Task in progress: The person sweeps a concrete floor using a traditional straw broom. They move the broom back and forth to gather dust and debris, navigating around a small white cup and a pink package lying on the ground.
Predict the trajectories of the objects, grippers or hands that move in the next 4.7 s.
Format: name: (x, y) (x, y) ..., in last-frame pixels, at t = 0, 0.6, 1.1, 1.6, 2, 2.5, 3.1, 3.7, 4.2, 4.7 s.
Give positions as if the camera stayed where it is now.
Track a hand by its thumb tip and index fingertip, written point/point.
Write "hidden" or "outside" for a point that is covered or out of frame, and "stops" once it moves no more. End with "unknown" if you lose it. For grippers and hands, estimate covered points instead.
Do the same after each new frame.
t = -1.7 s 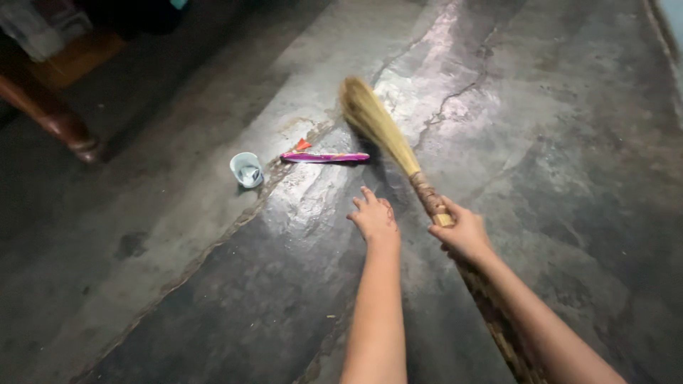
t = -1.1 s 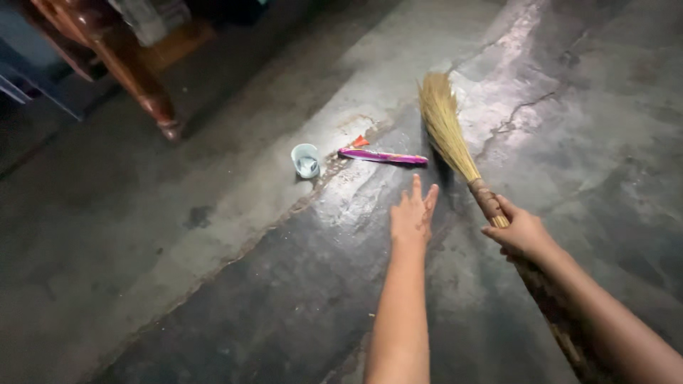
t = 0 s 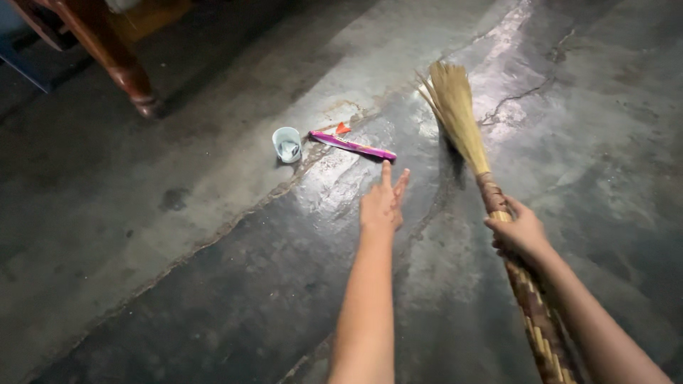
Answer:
straw broom: (490, 190) (462, 188) (485, 178) (497, 174) (470, 174) (475, 165) (481, 168) (444, 170) (496, 152) (458, 169)
left hand: (392, 209)/(409, 170) (378, 193)/(379, 158) (393, 203)/(405, 173) (389, 212)/(392, 179) (393, 213)/(401, 182) (385, 203)/(391, 177) (378, 174)/(373, 180) (373, 173)/(356, 152) (374, 183)/(357, 143) (381, 178)/(360, 147)
right hand: (486, 221)/(501, 195) (458, 220)/(472, 188) (483, 222)/(498, 198) (492, 216)/(502, 191) (471, 215)/(484, 185) (493, 215)/(499, 195) (488, 215)/(498, 184) (476, 221)/(470, 175) (510, 211)/(519, 170) (484, 223)/(485, 182)

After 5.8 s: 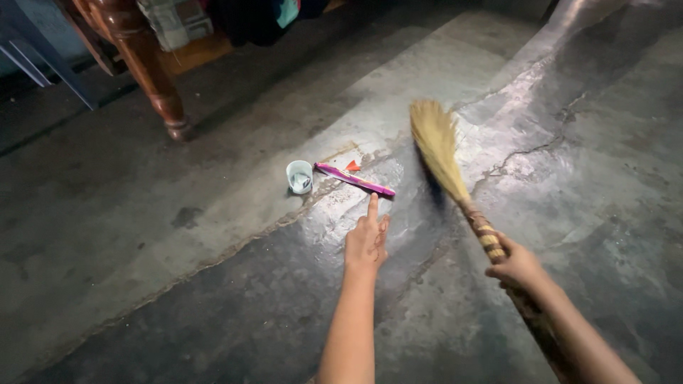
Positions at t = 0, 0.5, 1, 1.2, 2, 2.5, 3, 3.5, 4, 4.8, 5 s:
straw broom: (474, 215) (435, 223) (435, 211) (450, 206) (450, 208) (419, 221) (407, 237) (393, 246) (418, 218) (380, 269) (383, 257)
small white cup: (300, 177) (300, 177) (300, 177) (300, 177) (300, 177) (300, 177) (300, 177) (297, 179) (283, 186) (264, 196) (252, 205)
long pink package: (354, 180) (354, 180) (341, 185) (345, 186) (345, 186) (345, 186) (334, 187) (320, 203) (316, 197) (288, 217) (280, 211)
left hand: (386, 228)/(371, 195) (380, 238)/(381, 209) (383, 237)/(379, 201) (387, 224)/(372, 193) (381, 242)/(373, 200) (385, 245)/(381, 203) (388, 226)/(383, 199) (389, 221)/(385, 198) (385, 224)/(386, 206) (385, 226)/(391, 208) (384, 230)/(388, 207)
right hand: (489, 272)/(495, 232) (474, 276)/(461, 233) (477, 274)/(470, 224) (479, 270)/(481, 220) (481, 275)/(477, 224) (457, 280)/(443, 230) (454, 292)/(430, 244) (444, 298)/(414, 250) (460, 280)/(444, 229) (425, 309)/(391, 262) (424, 301)/(399, 252)

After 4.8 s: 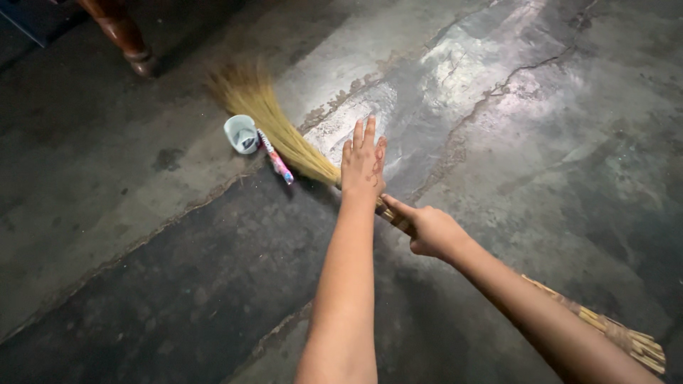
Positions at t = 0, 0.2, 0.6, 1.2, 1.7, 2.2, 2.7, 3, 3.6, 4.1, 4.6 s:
straw broom: (374, 203) (376, 190) (396, 166) (375, 196) (400, 188) (389, 201) (390, 193) (397, 170) (383, 195) (389, 153) (381, 136)
small white cup: (242, 134) (230, 145) (229, 138) (229, 138) (229, 138) (229, 138) (229, 138) (229, 138) (237, 143) (243, 148) (243, 148)
long pink package: (274, 156) (266, 150) (269, 138) (269, 138) (269, 138) (269, 138) (269, 138) (269, 138) (280, 153) stops
left hand: (377, 158)/(384, 137) (377, 161)/(380, 136) (360, 156)/(364, 132) (330, 165)/(332, 134) (305, 175)/(305, 137) (300, 168)/(302, 139) (301, 173)/(309, 145) (304, 168)/(312, 142) (344, 165)/(350, 132) (372, 150)/(363, 121) (375, 140)/(372, 111)
right hand: (421, 239)/(384, 195) (420, 231)/(393, 183) (441, 224)/(424, 176) (427, 254)/(404, 206) (438, 247)/(434, 197) (415, 256)/(429, 238) (425, 240)/(435, 226) (428, 214)/(438, 194) (410, 239)/(422, 222) (421, 188)/(429, 169) (356, 164)/(345, 139)

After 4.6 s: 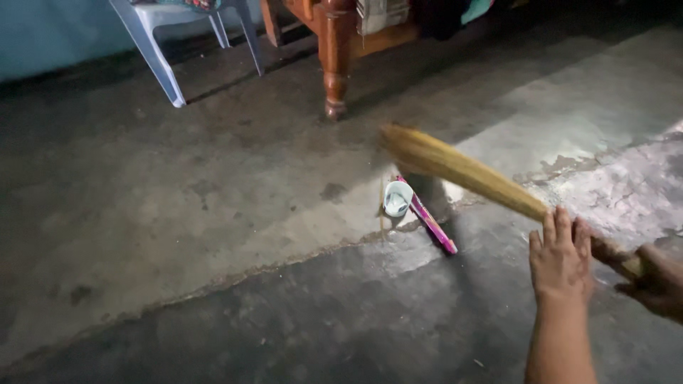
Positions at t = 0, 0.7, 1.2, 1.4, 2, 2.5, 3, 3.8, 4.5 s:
straw broom: (593, 243) (566, 200) (563, 213) (545, 225) (608, 182) (593, 183) (545, 163) (546, 160) (526, 146)
left hand: (574, 243)/(580, 212) (514, 239)/(536, 205) (519, 230)/(539, 202) (513, 227)/(532, 198) (494, 215)/(516, 185) (497, 209)/(517, 183) (475, 209)/(473, 178) (461, 204)/(477, 178) (474, 206)/(482, 171)
right hand: (549, 261)/(540, 231) (594, 240)/(601, 224) (584, 250)/(590, 231) (578, 257)/(577, 242) (626, 226)/(644, 212) (615, 225)/(618, 202) (562, 201)/(566, 176) (584, 192)/(603, 174) (547, 193)/(554, 171)

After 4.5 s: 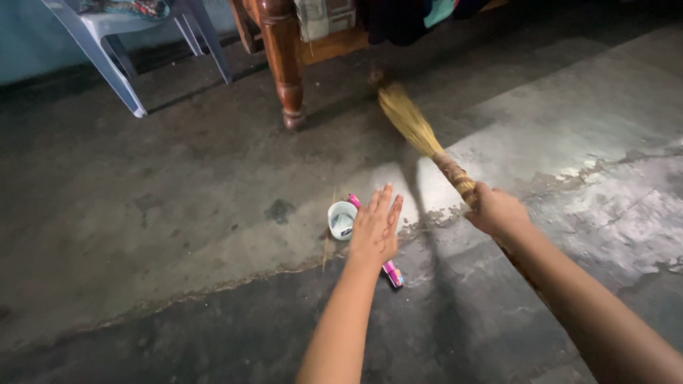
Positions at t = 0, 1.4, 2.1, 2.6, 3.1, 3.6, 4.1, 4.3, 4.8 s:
straw broom: (449, 167) (446, 196) (459, 230) (483, 271) (488, 263) (483, 265) (477, 274) (491, 265) (491, 271)
long pink package: (377, 242) (377, 242) (377, 242) (404, 266) (403, 260) stops
left hand: (391, 230)/(399, 194) (365, 235)/(369, 200) (382, 236)/(385, 200) (381, 240)/(391, 202) (387, 240)/(398, 206) (387, 236)/(396, 203) (392, 232)/(395, 202) (388, 234)/(396, 206) (386, 239)/(394, 209)
right hand: (468, 216)/(478, 194) (487, 247)/(481, 205) (495, 272)/(502, 257) (509, 306)/(533, 305) (501, 299)/(523, 300) (499, 303)/(524, 304) (492, 306)/(515, 306) (498, 299)/(523, 304) (497, 305)/(522, 310)

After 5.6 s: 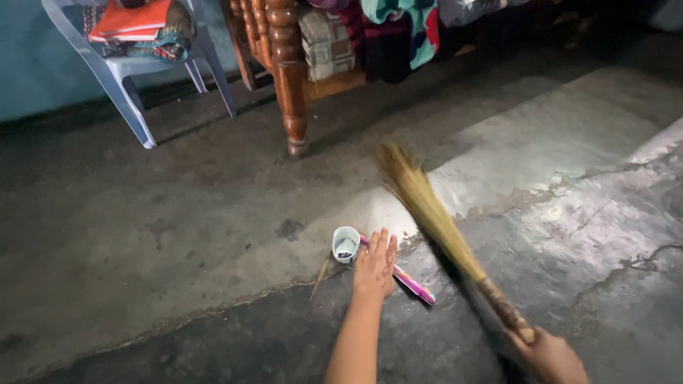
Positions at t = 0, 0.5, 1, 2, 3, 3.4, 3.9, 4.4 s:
straw broom: (498, 302) (498, 291) (461, 308) (475, 275) (496, 267) (454, 268) (495, 266) (466, 279)
left hand: (385, 266)/(393, 235) (389, 269)/(394, 238) (385, 267)/(392, 237) (383, 254)/(377, 261) (378, 259)/(373, 262) (388, 253)/(383, 261) (374, 258)/(371, 261) (379, 260)/(374, 261)
right hand: (508, 333)/(528, 333) (509, 326)/(530, 327) (478, 340)/(494, 334) (489, 307)/(511, 307) (506, 299)/(526, 302) (474, 300)/(492, 293) (511, 302)/(535, 304) (488, 311)/(508, 307)

